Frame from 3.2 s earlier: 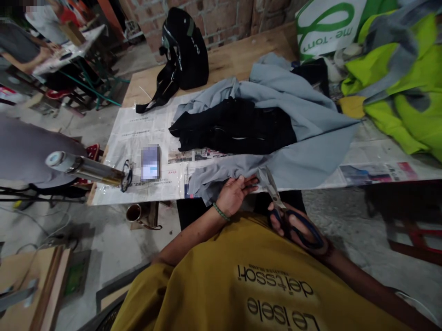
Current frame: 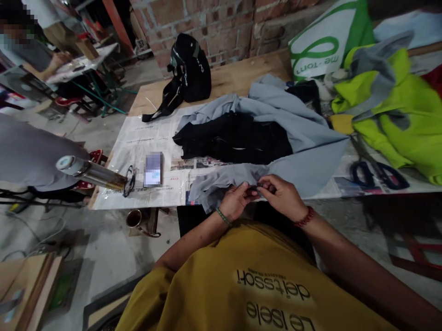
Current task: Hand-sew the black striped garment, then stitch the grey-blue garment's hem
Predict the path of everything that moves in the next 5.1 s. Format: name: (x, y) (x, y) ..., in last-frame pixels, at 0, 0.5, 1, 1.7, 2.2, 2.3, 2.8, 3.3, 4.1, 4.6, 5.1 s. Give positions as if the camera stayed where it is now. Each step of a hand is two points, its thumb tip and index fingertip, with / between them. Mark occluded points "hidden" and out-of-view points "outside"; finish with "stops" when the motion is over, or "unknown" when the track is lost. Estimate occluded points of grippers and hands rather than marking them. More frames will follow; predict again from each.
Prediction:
grey-blue garment: (302, 158) (303, 160) (301, 160) (304, 160) (308, 159) (308, 160) (309, 164) (319, 170) (301, 166) (303, 170) (304, 165)
left hand: (248, 182)/(250, 188) (250, 184)/(250, 189) (248, 184)/(247, 188) (236, 179)/(247, 184) (249, 182)/(249, 181) (252, 184)/(251, 183) (257, 188)/(259, 192) (257, 207)/(264, 209) (255, 190)/(256, 192) (230, 183)/(228, 184) (278, 236)/(273, 232)
right hand: (260, 187)/(258, 184) (260, 185)/(256, 184) (274, 180)/(272, 180) (261, 180)/(259, 183) (264, 185)/(261, 184) (264, 185)/(261, 184) (263, 190)/(259, 188) (264, 192)/(260, 193) (262, 190)/(261, 190) stops

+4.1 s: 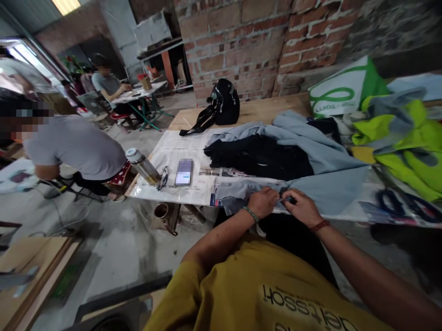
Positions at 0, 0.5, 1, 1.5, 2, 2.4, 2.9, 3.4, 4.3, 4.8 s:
grey-blue garment: (322, 179) (323, 180) (325, 180) (314, 182) (323, 180) (327, 180) (331, 179) (329, 180) (327, 181) (332, 180)
left hand: (278, 198)/(279, 199) (260, 182)/(256, 185) (302, 237)/(296, 236) (264, 198)/(268, 202) (251, 194)/(251, 195) (248, 198)/(247, 201) stops
right hand: (284, 200)/(283, 200) (283, 200)/(283, 200) (284, 199)/(283, 198) (282, 198)/(284, 196) (288, 201)/(288, 201) (289, 203)/(287, 202) (288, 199)/(283, 199) (251, 203)/(252, 201) (308, 214)/(306, 217) (298, 209)/(295, 206)

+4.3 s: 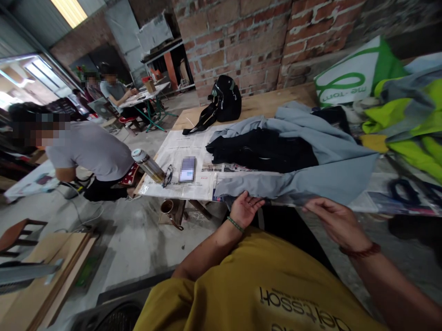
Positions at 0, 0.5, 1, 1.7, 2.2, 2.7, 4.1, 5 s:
left hand: (248, 192)/(249, 196) (248, 192)/(250, 195) (261, 190)/(261, 194) (262, 194)/(260, 195) (262, 194)/(260, 196) (261, 195)/(260, 196) (254, 198)/(252, 199) (260, 199)/(259, 201)
right hand: (308, 204)/(308, 207) (298, 199)/(295, 197) (268, 198)/(267, 194) (279, 190)/(279, 191) (277, 194)/(274, 196) (278, 193)/(277, 195) (276, 196)/(275, 198) (263, 190)/(261, 193)

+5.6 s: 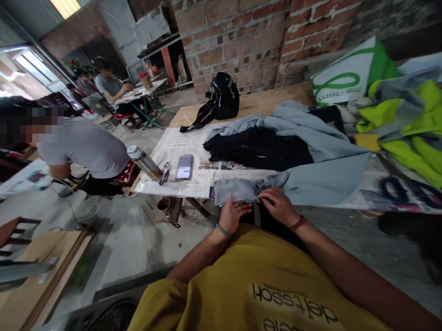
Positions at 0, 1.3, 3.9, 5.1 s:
left hand: (232, 193)/(241, 202) (238, 210)/(237, 211) (235, 207)/(234, 207) (205, 175)/(205, 175)
right hand: (262, 198)/(259, 199) (245, 205)/(244, 209) (329, 248)/(327, 251) (302, 179)/(296, 179)

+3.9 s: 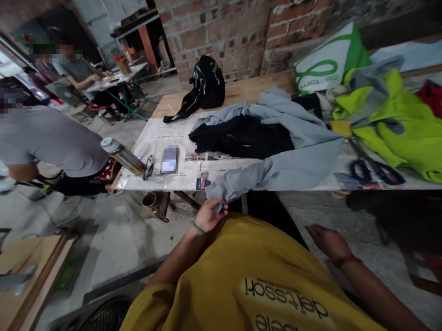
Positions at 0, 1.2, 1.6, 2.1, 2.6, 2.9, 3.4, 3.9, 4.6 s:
grey-blue garment: (302, 156) (309, 149) (311, 149) (309, 150) stops
left hand: (222, 196)/(221, 196) (190, 166)/(191, 166) (244, 179)/(246, 172) (249, 180)/(255, 179) (241, 185)/(244, 186) (241, 188)/(243, 186) (246, 188)/(243, 183) (243, 187)/(243, 182) (239, 181)/(240, 179)
right hand: (307, 227)/(305, 229) (285, 165)/(280, 165) stops

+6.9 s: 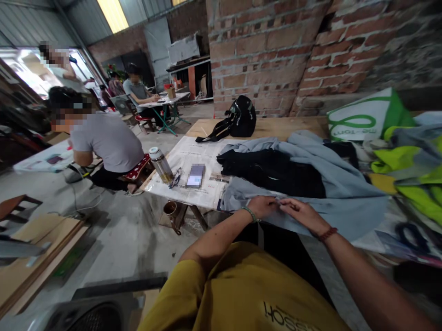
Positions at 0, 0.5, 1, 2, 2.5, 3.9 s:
grey-blue garment: (334, 200) (340, 201) (342, 202) (343, 203) (347, 206) (346, 204)
left hand: (277, 204)/(278, 208) (259, 208)/(263, 207) (240, 201)/(240, 205) (288, 211)/(286, 205) (281, 210)/(279, 213) (282, 210)/(281, 212)
right hand: (280, 205)/(277, 203) (284, 210)/(279, 208) (284, 210)/(288, 215) (286, 210)/(285, 213) (318, 207)/(315, 206) (389, 198)/(396, 195)

